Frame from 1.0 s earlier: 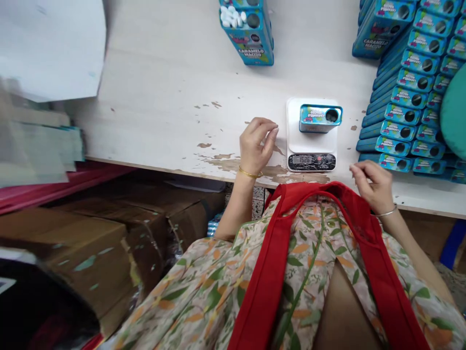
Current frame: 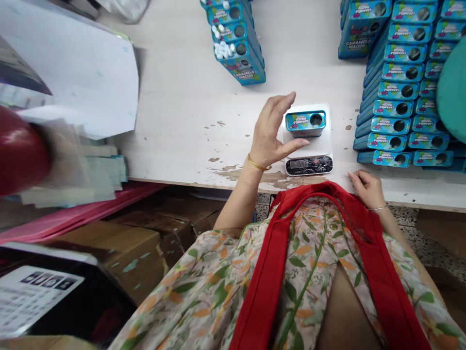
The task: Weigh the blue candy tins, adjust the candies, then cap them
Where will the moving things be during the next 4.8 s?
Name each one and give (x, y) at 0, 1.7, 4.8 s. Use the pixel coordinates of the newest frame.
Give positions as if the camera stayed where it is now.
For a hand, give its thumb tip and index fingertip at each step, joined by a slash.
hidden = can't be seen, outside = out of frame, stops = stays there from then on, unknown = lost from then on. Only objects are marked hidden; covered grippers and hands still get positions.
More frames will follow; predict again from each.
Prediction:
left hand: (308, 147)/(297, 96) (274, 130)/(277, 126) (269, 146)/(268, 142)
right hand: (349, 175)/(353, 184) (324, 109)/(322, 81) unknown

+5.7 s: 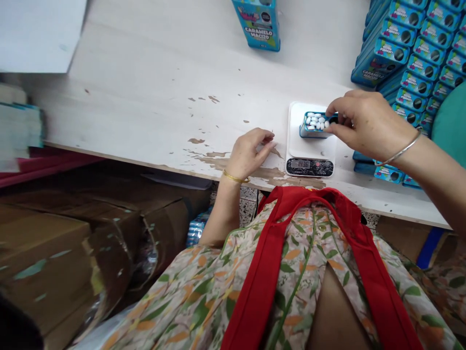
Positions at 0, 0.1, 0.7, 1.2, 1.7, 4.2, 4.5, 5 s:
handful of white candies: hidden hidden hidden hidden hidden (442, 90) (344, 113) (338, 114)
left hand: (275, 143)/(274, 140) (276, 143)/(275, 140) (280, 139)/(280, 133) (321, 160)/(319, 120) (328, 155)/(330, 122) (274, 135)/(276, 131) (272, 140)/(274, 137) (274, 138)/(276, 136)
right hand: (320, 130)/(328, 123) (322, 127)/(327, 120) (324, 110)/(326, 91) (338, 136)/(342, 106) (337, 149)/(344, 127) (441, 72)/(437, 68) (334, 103)/(337, 103) (338, 113)/(329, 111)

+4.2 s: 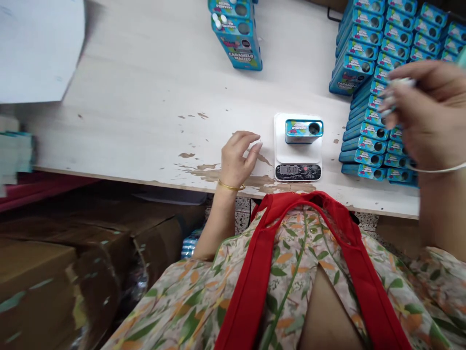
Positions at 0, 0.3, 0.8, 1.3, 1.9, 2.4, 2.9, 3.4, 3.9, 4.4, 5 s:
blue candy tin: (304, 130) (304, 130) (304, 130) (304, 130) (304, 130) (304, 130) (347, 91) (351, 89) stops
blue candy tin: (239, 42) (239, 42) (239, 42) (239, 42) (239, 42) (239, 42) (239, 42) (248, 42) (308, 137) (302, 136) (302, 136)
handful of white candies: (393, 93) (319, 119) (316, 120) (318, 124) (342, 169) hidden hidden hidden (335, 192) (336, 193) (318, 134)
left hand: (260, 143)/(262, 140) (259, 149)/(262, 146) (261, 147)/(264, 145) (260, 147)/(263, 145) (261, 144)/(264, 143) (299, 148)/(292, 115) (347, 99)/(355, 82) (254, 50)/(248, 50) (308, 141)/(314, 134) (260, 132)/(256, 128) (265, 142)/(264, 141)
right hand: (388, 78)/(386, 75) (309, 111)/(313, 110) (315, 119)/(308, 118) (309, 128)/(309, 127) (344, 160)/(340, 160) (326, 187)/(323, 187) (328, 185)/(323, 187) (331, 186)/(326, 181) (327, 191)/(325, 193) (328, 195)/(326, 192) (316, 129)/(316, 130)

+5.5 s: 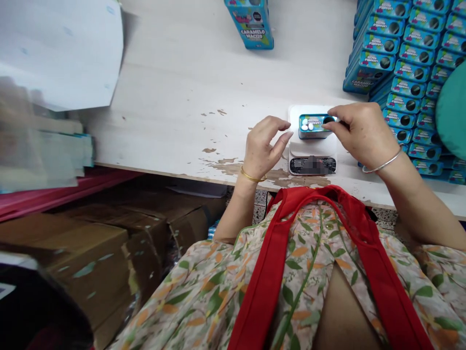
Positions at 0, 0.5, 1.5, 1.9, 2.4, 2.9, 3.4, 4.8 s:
blue candy tin: (316, 125) (316, 125) (317, 125) (341, 103) (366, 86) stops
blue candy tin: (250, 22) (250, 22) (250, 22) (250, 22) (250, 22) (276, 46) (324, 125) (319, 124)
left hand: (292, 131)/(291, 131) (282, 137)/(282, 113) (319, 139)/(314, 102) (348, 115)/(345, 92) (342, 52)/(331, 24) (289, 60)/(273, 58) (332, 127)/(324, 108) (323, 140)/(343, 103)
right hand: (323, 123)/(328, 131) (350, 165)/(346, 162) (323, 126)/(322, 112) (335, 161)/(332, 156) (330, 168)/(327, 166) (331, 169)/(328, 165) (345, 178)/(341, 170) unknown

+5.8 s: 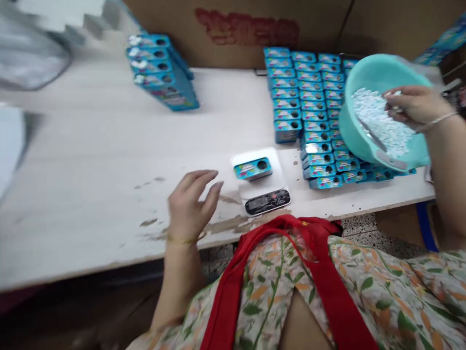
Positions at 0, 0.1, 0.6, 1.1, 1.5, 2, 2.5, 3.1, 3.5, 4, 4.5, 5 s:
blue candy tin: (253, 169) (253, 169) (253, 169) (253, 169) (253, 169) (253, 169) (289, 143) (276, 141) stops
blue candy tin: (167, 90) (167, 90) (167, 90) (167, 90) (167, 90) (167, 90) (167, 90) (173, 89) (177, 98) (226, 159) (214, 159) (214, 159)
handful of white candies: hidden (372, 101) (265, 161) (263, 157) (296, 157) (271, 165) (301, 204) (297, 198) (275, 191) (279, 199) (275, 196) (225, 144)
left hand: (221, 184)/(224, 174) (223, 187)/(224, 181) (221, 201)/(223, 194) (218, 195)/(222, 190) (218, 193)/(221, 189) (245, 191)/(229, 165) (290, 150)/(289, 136) (185, 95)/(171, 81) (179, 109)/(175, 98) (231, 162)/(231, 156) (180, 194)/(178, 192) (180, 195)/(182, 195)

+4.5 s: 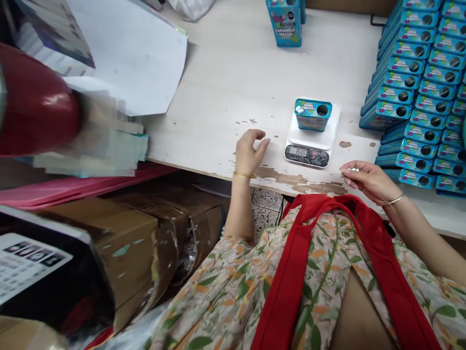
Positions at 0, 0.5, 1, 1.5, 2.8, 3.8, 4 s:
handful of white candies: (353, 170) (336, 98) (336, 99) (351, 141) (335, 173) (343, 177) (342, 179)
left hand: (269, 138)/(266, 136) (269, 139)/(269, 139) (272, 139)/(272, 141) (270, 139)/(270, 140) (330, 139)/(334, 134) (307, 120)/(306, 91) (320, 125)/(321, 104)
right hand: (342, 171)/(343, 171) (316, 108)/(320, 106) (317, 109)/(319, 104) (344, 131)/(340, 131) (339, 155)/(328, 166) (342, 169)/(336, 170) (341, 170)/(335, 171)

